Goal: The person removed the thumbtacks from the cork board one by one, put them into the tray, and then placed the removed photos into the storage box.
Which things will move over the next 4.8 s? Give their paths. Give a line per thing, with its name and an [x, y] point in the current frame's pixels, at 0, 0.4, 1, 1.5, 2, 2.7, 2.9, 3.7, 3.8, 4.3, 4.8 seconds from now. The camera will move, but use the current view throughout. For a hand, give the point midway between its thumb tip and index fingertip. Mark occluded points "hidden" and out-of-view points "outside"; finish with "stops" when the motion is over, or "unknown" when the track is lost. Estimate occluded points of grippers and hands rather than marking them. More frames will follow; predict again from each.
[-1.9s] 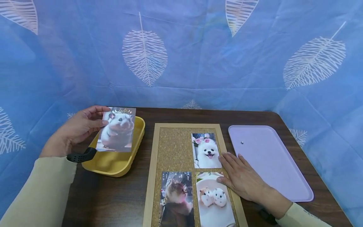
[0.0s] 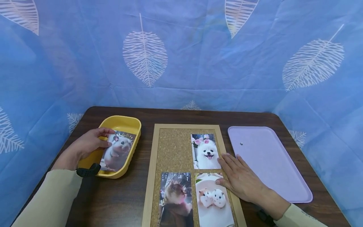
left hand: [117, 139] [116, 137] [116, 137] [115, 138] [113, 133] [128, 123] [142, 124] [194, 136] [196, 137] [202, 144] unknown

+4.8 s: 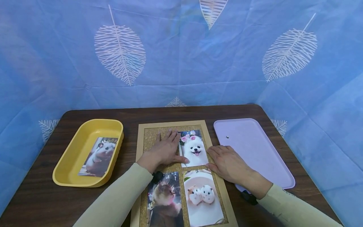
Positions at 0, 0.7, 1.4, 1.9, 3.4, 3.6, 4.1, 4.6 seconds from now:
right hand: [212, 158] [212, 155] [200, 128] [192, 127] [191, 134] stops

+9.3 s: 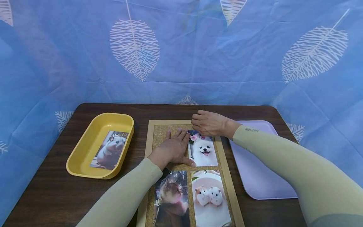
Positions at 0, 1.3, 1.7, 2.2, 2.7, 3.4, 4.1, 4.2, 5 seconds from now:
right hand: [201, 128] [221, 130] [242, 130] [255, 136] [252, 141] [251, 139] [244, 137] [241, 138] [218, 154]

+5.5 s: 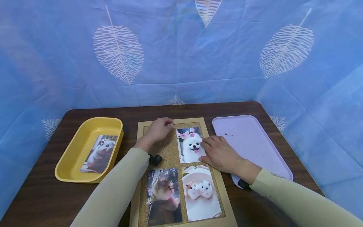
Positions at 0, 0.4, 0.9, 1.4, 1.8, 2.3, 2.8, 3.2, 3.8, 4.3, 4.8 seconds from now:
white puppy photo: [191, 144] [191, 144] [191, 144] [192, 144] [193, 143] [192, 144] [192, 144] [187, 140] [177, 134] [157, 135] [116, 134]
left hand: [177, 123] [177, 117] [178, 117] [180, 117] [184, 122] [188, 131] [187, 132] [182, 130] [172, 122] [154, 119] [117, 116]

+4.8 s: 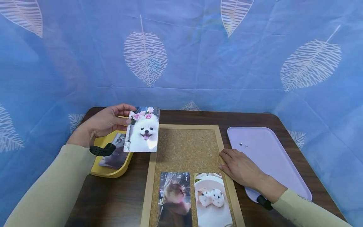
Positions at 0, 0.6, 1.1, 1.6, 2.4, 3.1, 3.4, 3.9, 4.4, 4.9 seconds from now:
white puppy photo: [142, 129] [109, 134] [106, 142] [110, 147] [110, 150] [113, 150] stops
left hand: [138, 115] [111, 121] [112, 128] [118, 133] [119, 138] [117, 135] [125, 133] [151, 154] [173, 186] [172, 189]

